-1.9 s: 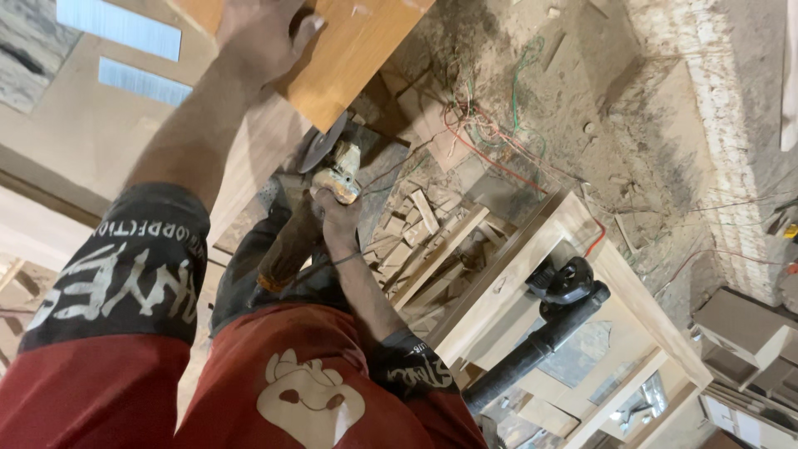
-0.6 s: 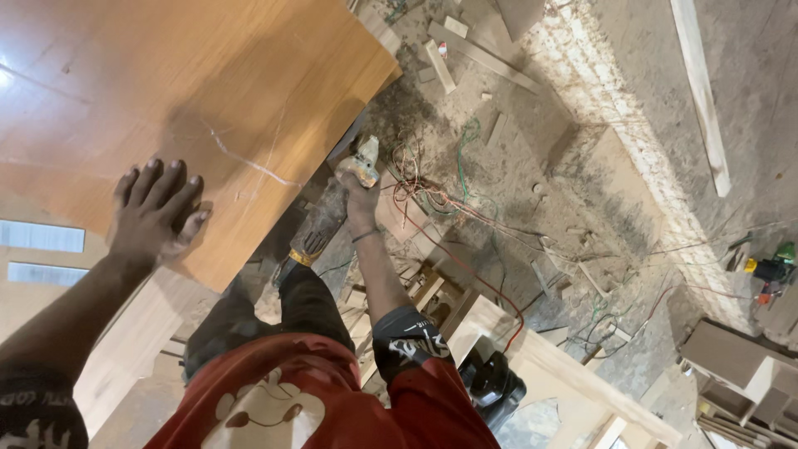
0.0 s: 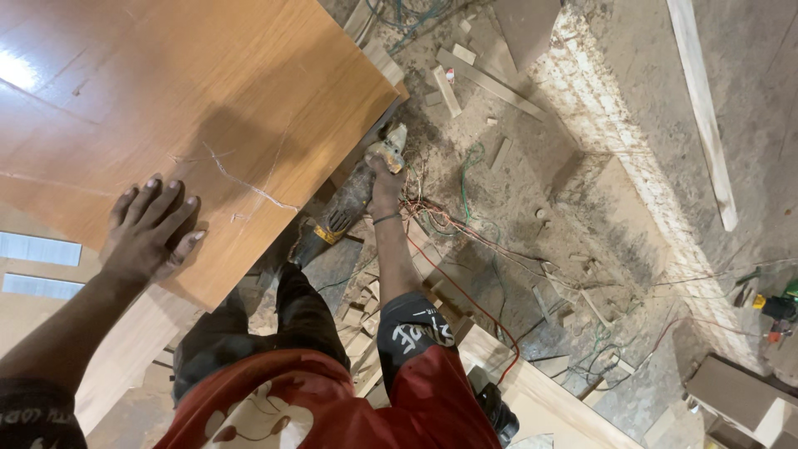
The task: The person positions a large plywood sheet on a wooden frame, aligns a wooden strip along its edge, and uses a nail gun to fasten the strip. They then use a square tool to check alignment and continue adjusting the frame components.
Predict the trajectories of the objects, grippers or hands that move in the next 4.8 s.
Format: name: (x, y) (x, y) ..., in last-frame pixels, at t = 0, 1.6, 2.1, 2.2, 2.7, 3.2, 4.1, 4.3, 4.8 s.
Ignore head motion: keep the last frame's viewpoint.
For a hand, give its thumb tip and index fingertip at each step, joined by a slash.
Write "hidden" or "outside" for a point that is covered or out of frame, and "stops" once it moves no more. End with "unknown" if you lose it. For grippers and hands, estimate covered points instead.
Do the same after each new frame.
angle grinder: (362, 187) (235, 350) (221, 369) (214, 368) (220, 363) (257, 320) (330, 223) (343, 206) (346, 274)
left hand: (197, 236)/(193, 202) (208, 220)/(204, 209) unknown
right hand: (368, 146)/(378, 139) (232, 329)/(256, 307) (220, 358)/(237, 336) (214, 357)/(232, 335) (217, 348)/(246, 326) (255, 300)/(276, 283) (332, 191)/(347, 180) (348, 165)/(365, 154) (359, 250)/(361, 243)

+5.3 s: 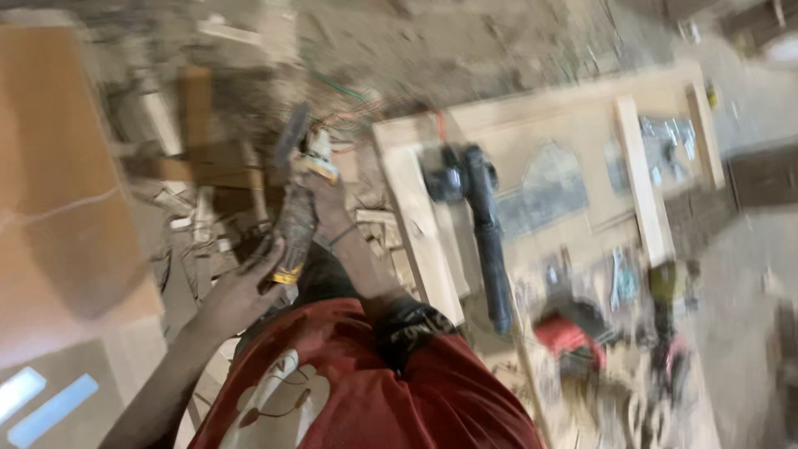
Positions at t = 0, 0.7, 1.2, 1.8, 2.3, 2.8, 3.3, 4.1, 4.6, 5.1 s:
angle grinder: (301, 206) (380, 140) (219, 175) (169, 192) (230, 333) (257, 282) (413, 104) (532, 171) hidden hidden
large orange laminated plywood sheet: (60, 187) (60, 187) (60, 187) (60, 187) (60, 187) (60, 187) (60, 187) (60, 187) outside outside
left hand: (286, 288)/(282, 232) (348, 207)/(355, 162) (264, 209)/(213, 203) (221, 223)/(169, 225) (271, 368)/(226, 364) (290, 332)/(275, 311) (380, 148)/(369, 105) (224, 288)/(189, 285) (91, 332)/(60, 360) outside/(4, 366)
right hand: (299, 179)/(301, 171) (384, 121)/(386, 113) (199, 157)/(210, 146) (139, 173)/(137, 159) (206, 325)/(221, 289) (240, 271)/(245, 261) (400, 86)/(405, 87) (529, 138)/(528, 143) (304, 49)/(312, 26) outside

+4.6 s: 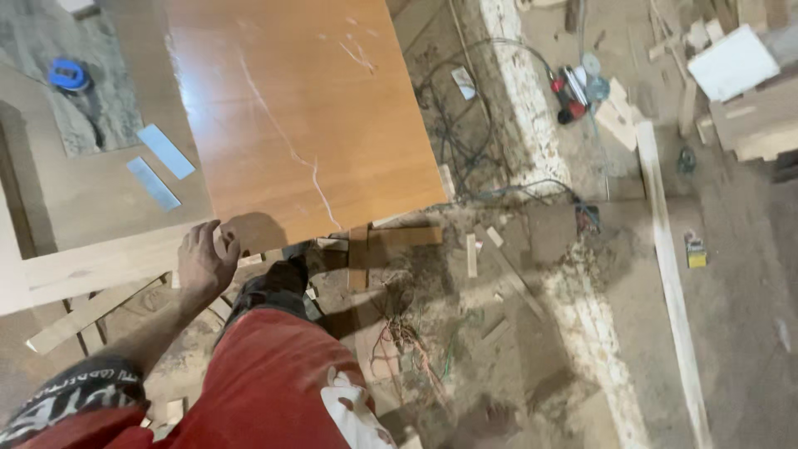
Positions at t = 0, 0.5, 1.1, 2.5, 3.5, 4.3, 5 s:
large orange laminated plywood sheet: (305, 112) (282, 44) (279, 38) outside (317, 136) (322, 154) (325, 119)
left hand: (234, 240)/(213, 221) (224, 166)/(215, 176) (200, 172)/(207, 200) (154, 97)/(137, 106) (232, 197)/(218, 200) (215, 172)/(193, 166) (225, 149)/(185, 132)
right hand: (484, 377)/(504, 382) (407, 130)/(429, 120) (402, 110)/(415, 118) (409, 36)/(422, 34) (415, 158)/(414, 152) (407, 140)/(410, 142) (413, 145)/(418, 149)

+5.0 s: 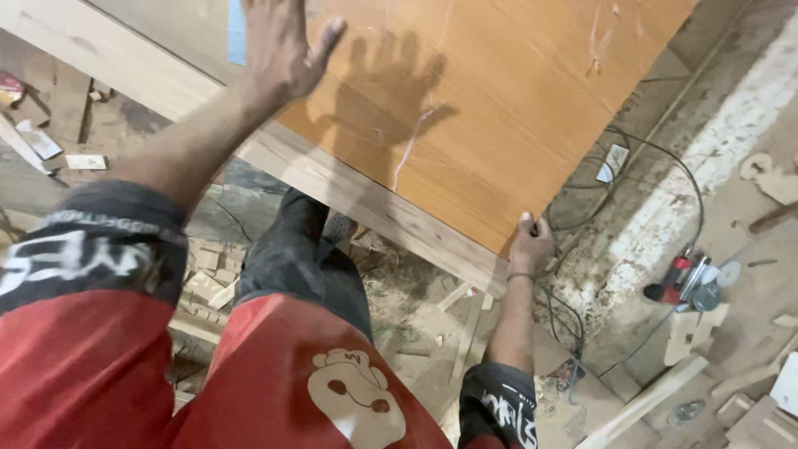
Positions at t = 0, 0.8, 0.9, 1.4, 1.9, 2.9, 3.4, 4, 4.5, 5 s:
large orange laminated plywood sheet: (480, 100) (514, 66) (508, 76) (480, 76) outside outside (521, 83) outside stops
left hand: (352, 52)/outside (363, 94)/(351, 19) (355, 82)/(333, 13) (319, 67)/(301, 58) (337, 106)/(289, 72) (512, 209)/(542, 192) (544, 223)/(572, 191) (554, 207)/(578, 151) (540, 163)/(525, 116) outside
right hand: (527, 209)/(526, 216) (528, 224)/(528, 221) (528, 224)/(527, 223) (525, 219)/(527, 222) (519, 216)/(518, 221) (520, 219)/(518, 224) (521, 218)/(522, 213) (520, 223)/(523, 212) (700, 173)/(694, 171) outside

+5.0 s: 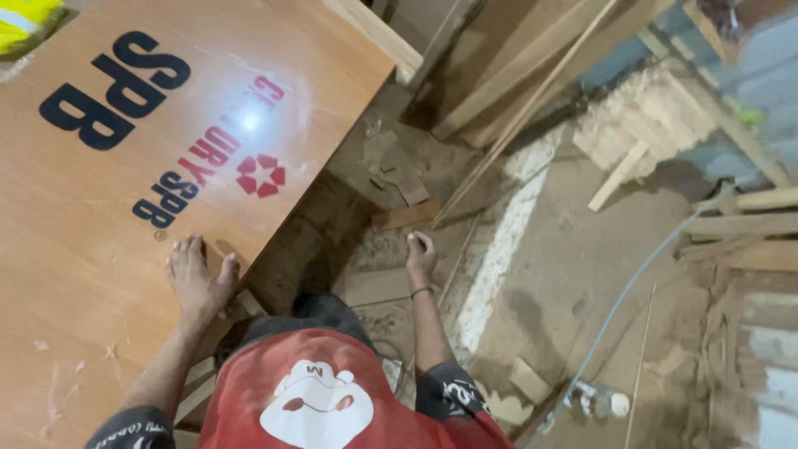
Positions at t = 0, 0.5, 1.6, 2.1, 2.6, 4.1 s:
large orange laminated plywood sheet: (143, 200) (143, 200) (220, 70) (222, 85) (213, 56) (205, 95)
left hand: (233, 256)/(198, 233) (203, 33)/(178, 18) outside outside outside outside
right hand: (409, 231)/(410, 230) (353, 75)/(360, 61) (313, 14)/(320, 14) (312, 6)/outside (280, 40)/outside outside

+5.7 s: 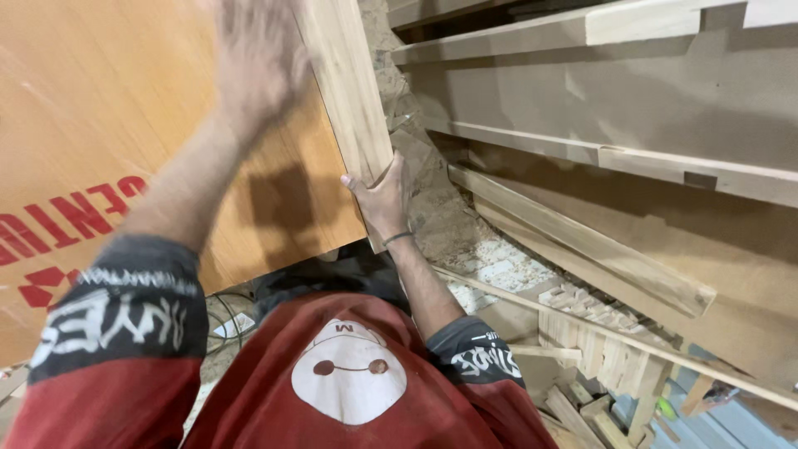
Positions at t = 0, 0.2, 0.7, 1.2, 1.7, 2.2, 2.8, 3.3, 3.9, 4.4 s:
large orange laminated plywood sheet: (137, 143) (123, 146) (132, 165) (169, 199) (132, 177) outside outside outside outside outside
right hand: (343, 178)/(391, 149) (342, 181)/(392, 151) (339, 177)/(394, 139) (345, 181)/(396, 123) (344, 176)/(391, 120) (346, 152)/(376, 109) (285, 138)/(317, 94) outside outside outside

